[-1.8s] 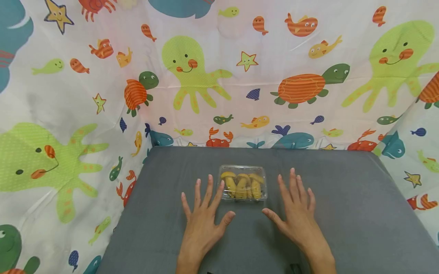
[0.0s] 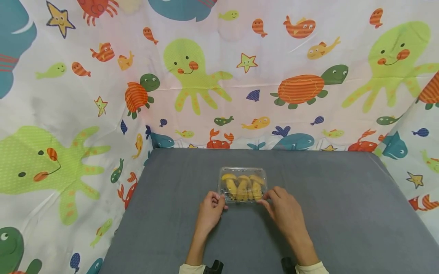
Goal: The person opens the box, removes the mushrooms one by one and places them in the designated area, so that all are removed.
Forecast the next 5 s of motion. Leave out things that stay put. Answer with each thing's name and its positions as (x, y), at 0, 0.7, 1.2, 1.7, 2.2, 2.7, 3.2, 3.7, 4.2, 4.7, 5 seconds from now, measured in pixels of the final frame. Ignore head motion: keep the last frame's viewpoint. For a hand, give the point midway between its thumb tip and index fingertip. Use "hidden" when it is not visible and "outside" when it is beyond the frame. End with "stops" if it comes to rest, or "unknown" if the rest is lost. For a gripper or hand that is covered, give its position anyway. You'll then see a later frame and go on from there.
right hand: (263, 201) (265, 197) (266, 199) (264, 200) (270, 182) (272, 170) (271, 158) (268, 157) (267, 160) stops

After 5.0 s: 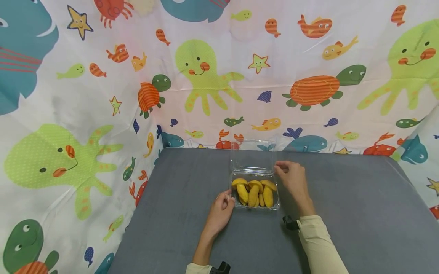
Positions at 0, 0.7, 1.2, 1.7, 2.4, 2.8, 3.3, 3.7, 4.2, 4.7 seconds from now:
yellow mushroom: (268, 193) (268, 193) (268, 193) (268, 193) (268, 192) (268, 192) (271, 189) (279, 183) (289, 180) (289, 182)
right hand: (276, 165) (277, 168) (279, 167) (279, 172) (271, 186) (271, 184) (274, 180) (285, 174) (294, 170) (293, 171)

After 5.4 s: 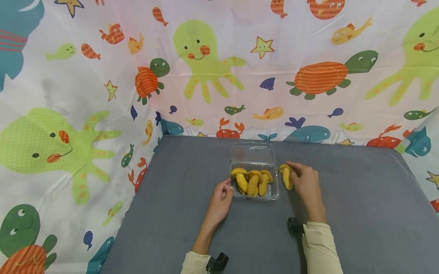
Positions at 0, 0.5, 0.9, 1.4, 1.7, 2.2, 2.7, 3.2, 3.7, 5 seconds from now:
darker yellow mushroom: (253, 183) (253, 183) (253, 183) (253, 183) (253, 183) (253, 183) (253, 183) (256, 182) (261, 179) (308, 173)
right hand: (291, 165) (292, 165) (283, 164) (262, 171) (260, 174) (259, 176) (259, 175) (262, 172) (267, 167) (315, 163)

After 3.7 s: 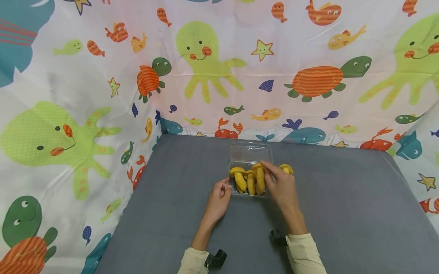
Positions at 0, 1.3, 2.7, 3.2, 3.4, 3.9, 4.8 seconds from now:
darker yellow mushroom: (259, 177) (304, 172) (302, 177) stops
right hand: (265, 166) (311, 163) (306, 167) (307, 167) (309, 167) (303, 160) (246, 167)

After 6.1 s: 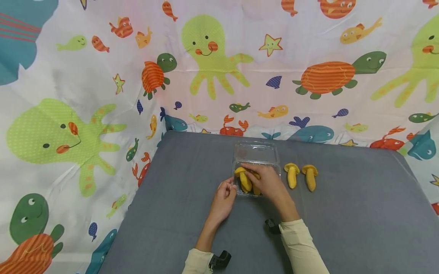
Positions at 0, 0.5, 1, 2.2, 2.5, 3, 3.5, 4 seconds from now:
yellow mushroom: (244, 179) (255, 173) (274, 169) (313, 168) (321, 170) (327, 174) (327, 179) (330, 179)
right hand: (244, 168) (257, 163) (277, 159) (318, 157) (326, 158) (333, 163) (333, 167) (334, 168)

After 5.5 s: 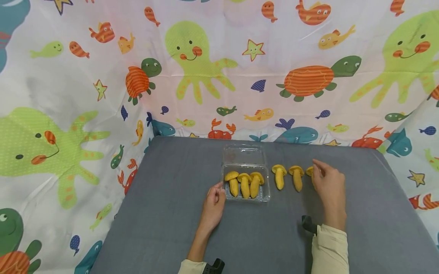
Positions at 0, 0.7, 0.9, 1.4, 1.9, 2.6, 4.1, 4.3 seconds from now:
yellow mushroom: (233, 183) (233, 183) (233, 183) (232, 185) (233, 185) (233, 185) (247, 175) (255, 174)
right hand: (314, 162) (257, 166) (249, 169) (233, 174) (231, 176) (231, 176) (248, 167) (256, 166)

